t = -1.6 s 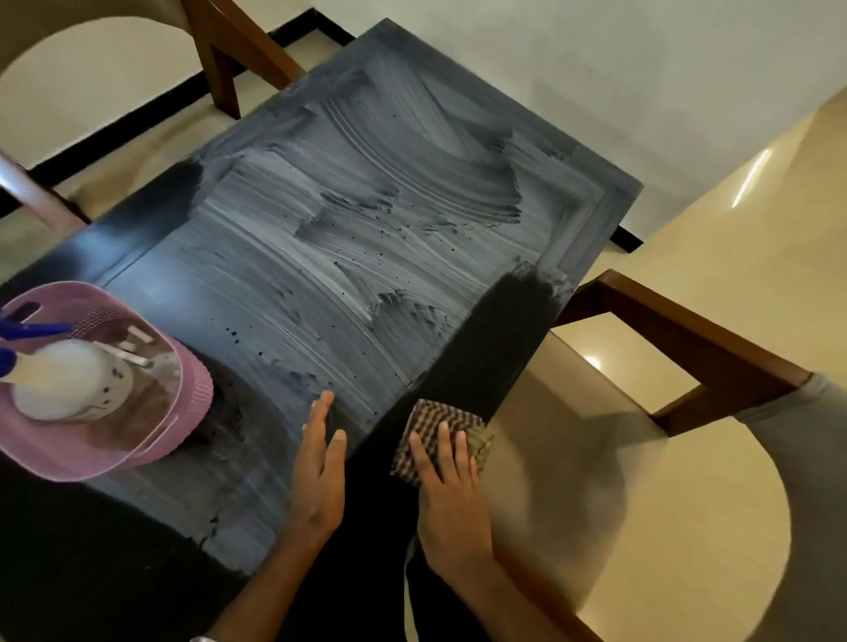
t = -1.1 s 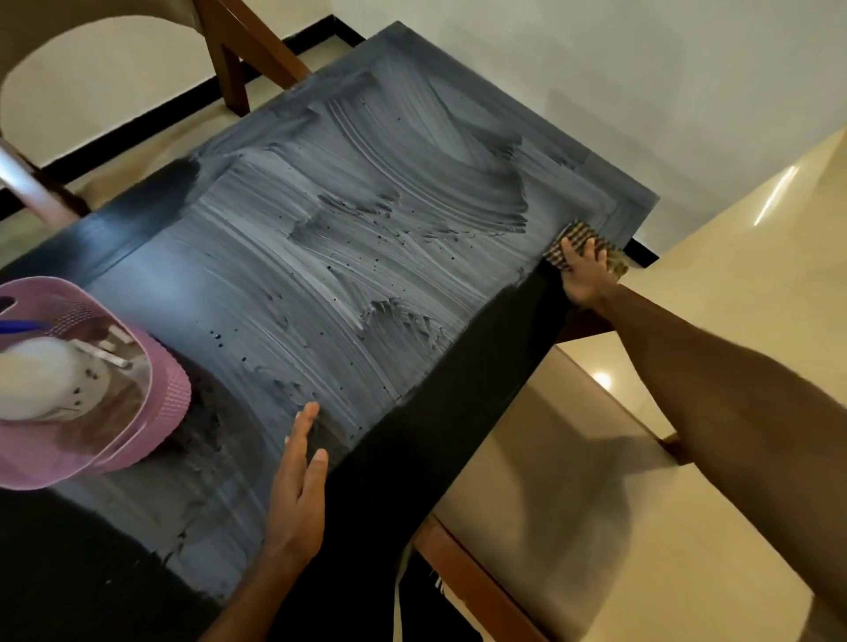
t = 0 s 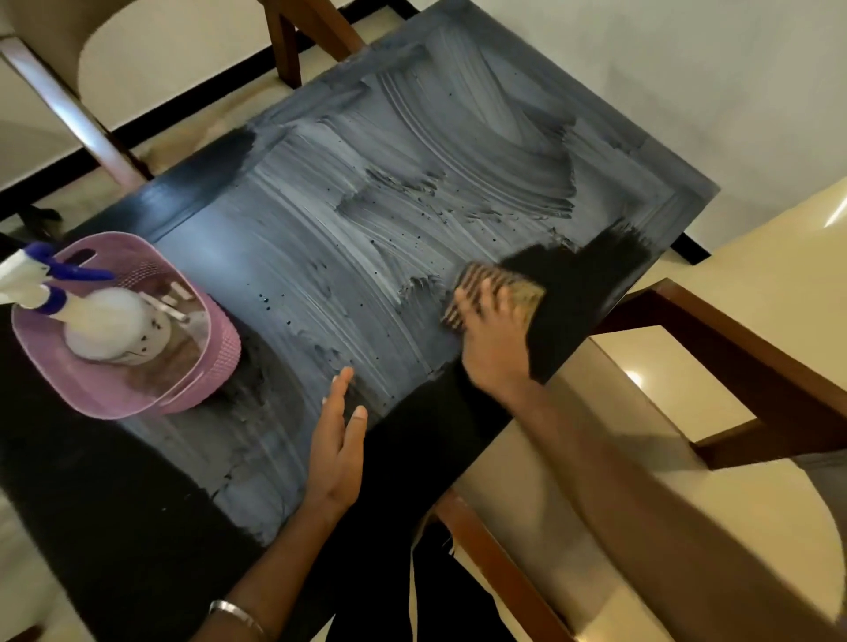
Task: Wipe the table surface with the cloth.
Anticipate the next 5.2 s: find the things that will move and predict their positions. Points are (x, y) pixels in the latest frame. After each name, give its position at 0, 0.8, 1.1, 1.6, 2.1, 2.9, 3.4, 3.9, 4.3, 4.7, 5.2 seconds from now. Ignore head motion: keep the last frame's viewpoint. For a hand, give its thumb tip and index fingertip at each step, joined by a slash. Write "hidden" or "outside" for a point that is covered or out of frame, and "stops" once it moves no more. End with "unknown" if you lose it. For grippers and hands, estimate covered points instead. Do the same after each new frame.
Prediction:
checkered cleaning cloth: (494, 300) (539, 243) (313, 485) (589, 260) (246, 484) (314, 429) (418, 354) (211, 507) (400, 344) (176, 501) (412, 327)
left hand: (358, 408)/(350, 369) (325, 393)/(315, 356) (307, 384)/(298, 350) (283, 420)/(275, 381) (249, 419)/(244, 378) (214, 493)/(204, 449) (174, 542)/(159, 502) (184, 550)/(149, 518) (140, 564)/(99, 534) (89, 578)/(56, 547) (117, 550)/(79, 513)
right hand: (468, 335)/(464, 285) (509, 268)/(515, 228) (315, 559)/(289, 529) (562, 276)/(574, 242) (253, 543)/(230, 489) (301, 487)/(276, 432) (411, 391)/(392, 348) (219, 570)/(178, 533) (388, 376)/(378, 336) (184, 561)/(136, 521) (396, 358)/(390, 315)

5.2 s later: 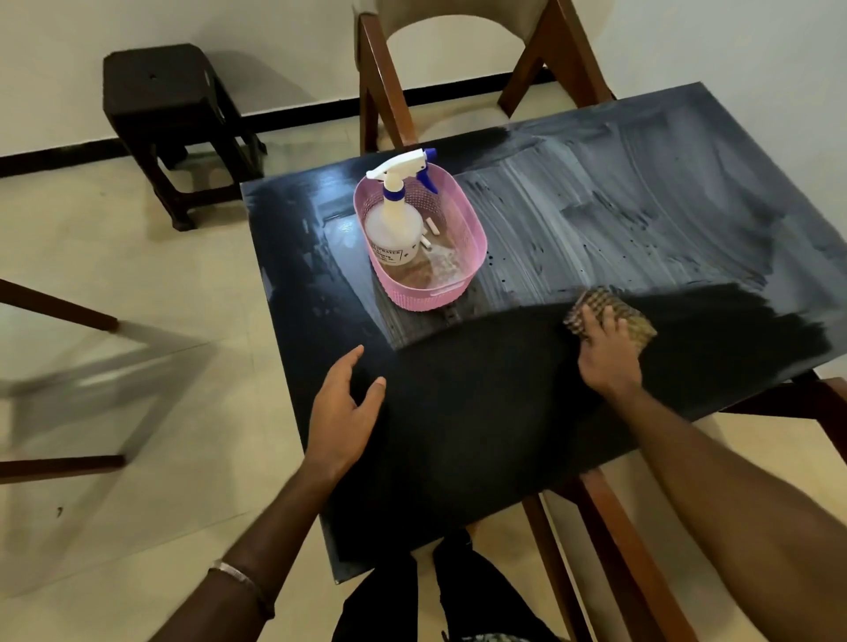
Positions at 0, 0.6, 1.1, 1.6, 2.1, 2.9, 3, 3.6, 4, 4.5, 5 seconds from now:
checkered cleaning cloth: (610, 322) (486, 331) (660, 261) (697, 275) (555, 311) (632, 298) (527, 321) (775, 281) (677, 276) (746, 290) (681, 352)
left hand: (379, 380)/(357, 343) (436, 350)/(421, 315) (502, 332)/(479, 301) (523, 322)/(505, 292) (492, 328)/(477, 300) (451, 344)/(433, 314) (450, 345)/(432, 315) (548, 328)/(527, 295) (581, 313)/(564, 285) (582, 294)/(574, 267) (604, 303)/(605, 272)
right hand: (586, 342)/(591, 306) (493, 363)/(467, 331) (632, 285)/(637, 250) (680, 297)/(680, 264) (542, 343)/(530, 302) (607, 327)/(613, 288) (515, 357)/(501, 314) (755, 300)/(757, 269) (660, 302)/(655, 263) (729, 311)/(730, 275) (657, 380)/(658, 334)

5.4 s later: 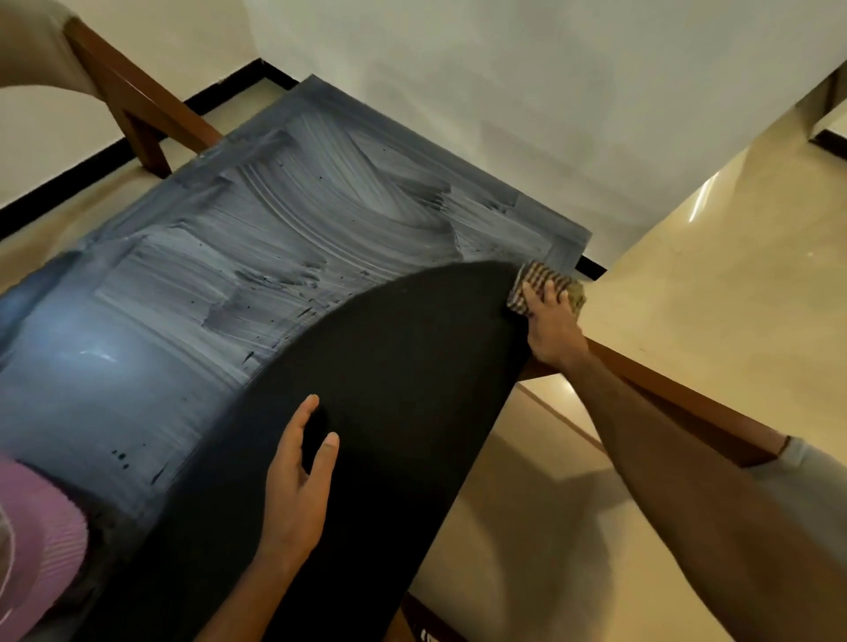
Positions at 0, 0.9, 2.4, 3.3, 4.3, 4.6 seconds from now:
checkered cleaning cloth: (545, 293) (563, 247) (552, 263) (572, 222) (563, 233) (412, 257)
left hand: (329, 437)/(315, 395) (358, 412)/(347, 372) (454, 333)/(443, 279) (441, 340)/(431, 288) (433, 344)/(422, 293) (432, 345)/(423, 300)
right hand: (532, 318)/(528, 281) (551, 274)/(547, 239) (536, 290)/(536, 251) (553, 246)/(555, 211) (541, 260)/(545, 218) (406, 285)/(381, 250)

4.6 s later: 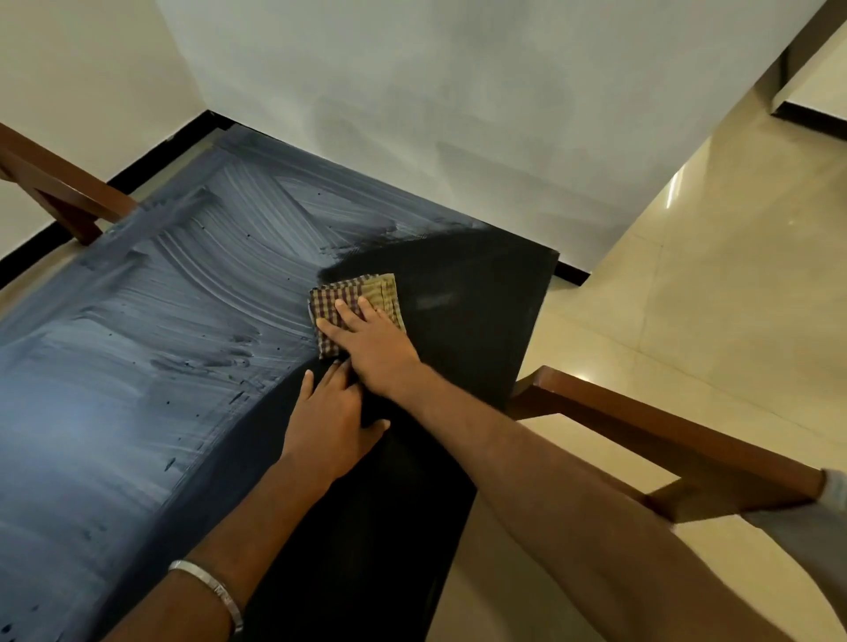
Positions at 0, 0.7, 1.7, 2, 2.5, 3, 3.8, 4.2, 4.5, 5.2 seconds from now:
checkered cleaning cloth: (356, 312) (407, 253) (310, 255) (413, 248) (349, 310) (500, 306) (285, 339) (399, 313) (146, 465) (160, 427)
left hand: (387, 416)/(373, 362) (343, 444)/(320, 371) (336, 451)/(311, 381) (338, 452)/(311, 382) (303, 499)/(272, 426) (283, 542)/(248, 463) (196, 607)/(147, 526) (172, 588)/(111, 519) (151, 601)/(85, 538) outside/(96, 575)
right hand: (353, 346)/(319, 310) (393, 282)/(375, 238) (302, 289)/(273, 249) (410, 280)/(386, 239) (331, 350)/(314, 298) (489, 340)/(472, 292) (296, 375)/(252, 337) (380, 354)/(370, 301) (168, 536)/(101, 494) (156, 485)/(118, 434)

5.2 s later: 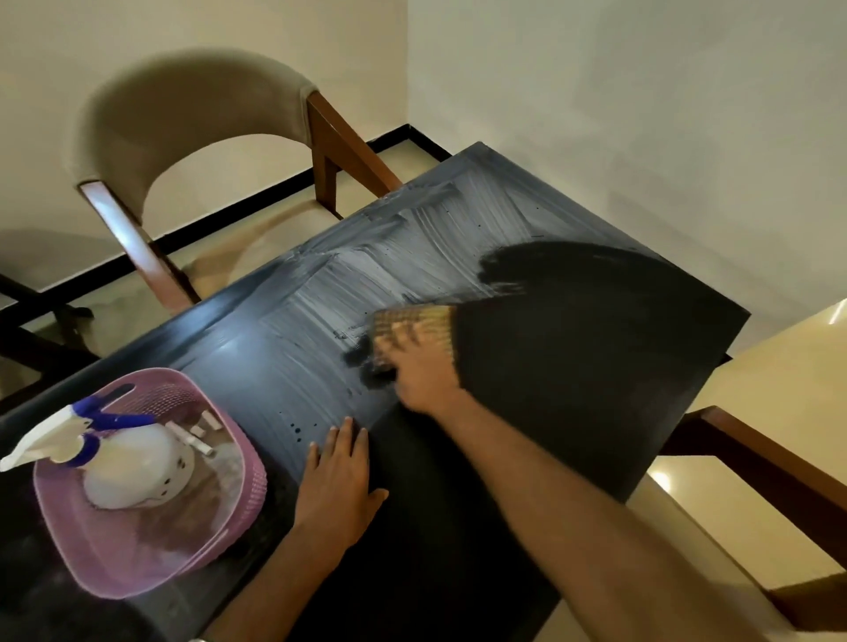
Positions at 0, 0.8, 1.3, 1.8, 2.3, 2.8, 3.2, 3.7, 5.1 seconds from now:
checkered cleaning cloth: (413, 338) (597, 283) (457, 287) (442, 290) (585, 304) (467, 476) (631, 381) (379, 536) (505, 430)
left hand: (389, 483)/(364, 416) (389, 479)/(365, 412) (392, 479)/(366, 412) (390, 481)/(364, 414) (389, 481)/(364, 415) (389, 482)/(364, 418) (383, 516)/(357, 444) (349, 608)/(317, 531) outside/(246, 621)
right hand: (400, 376)/(385, 332) (567, 307)/(574, 268) (459, 318)/(438, 280) (433, 320)/(420, 280) (575, 335)/(565, 294) (453, 521)/(424, 468) (618, 415)/(608, 366) (381, 598)/(338, 542) (489, 470)/(477, 414)

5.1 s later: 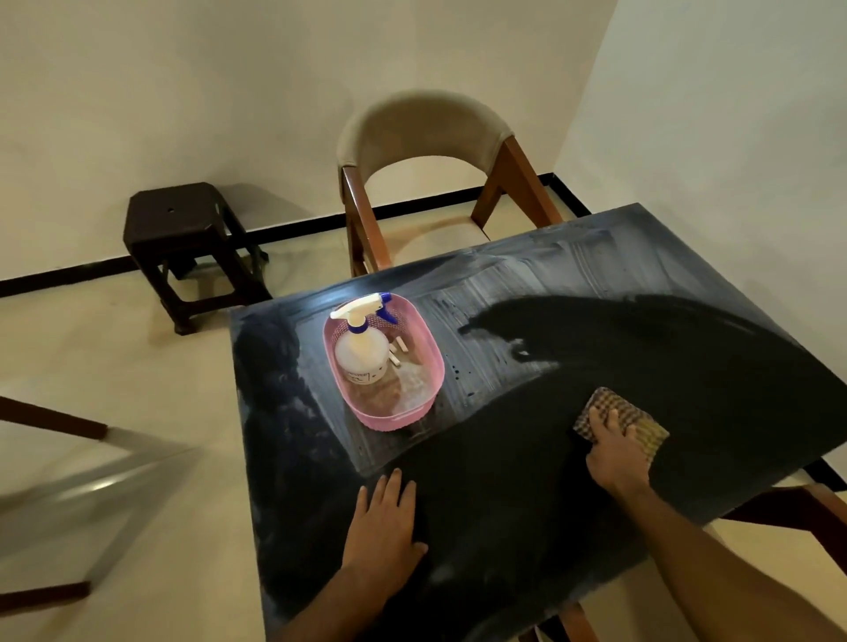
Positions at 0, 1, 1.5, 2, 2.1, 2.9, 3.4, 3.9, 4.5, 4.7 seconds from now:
checkered cleaning cloth: (622, 424) (555, 408) stops
pink basket with spray bottle: (384, 363) (384, 363) (384, 363) (386, 361) (387, 360) (410, 355) (502, 372) (640, 403) (706, 433) (706, 434)
left hand: (424, 539)/(415, 472) (454, 496)/(432, 448) (336, 412)/(330, 404) (342, 350)/(337, 357) (344, 359)/(342, 364) (367, 356)/(363, 357) (458, 361)/(453, 360) (599, 390)/(589, 386) (673, 427)/(653, 416) (675, 431)/(654, 420)
right hand: (598, 451)/(598, 408) (542, 445)/(530, 399) (455, 408)/(465, 392) (424, 335)/(435, 321) (415, 335)/(413, 335) (447, 326)/(439, 339) (554, 348)/(547, 364) (704, 389)/(690, 400) (764, 415)/(752, 421) (761, 417)/(750, 421)

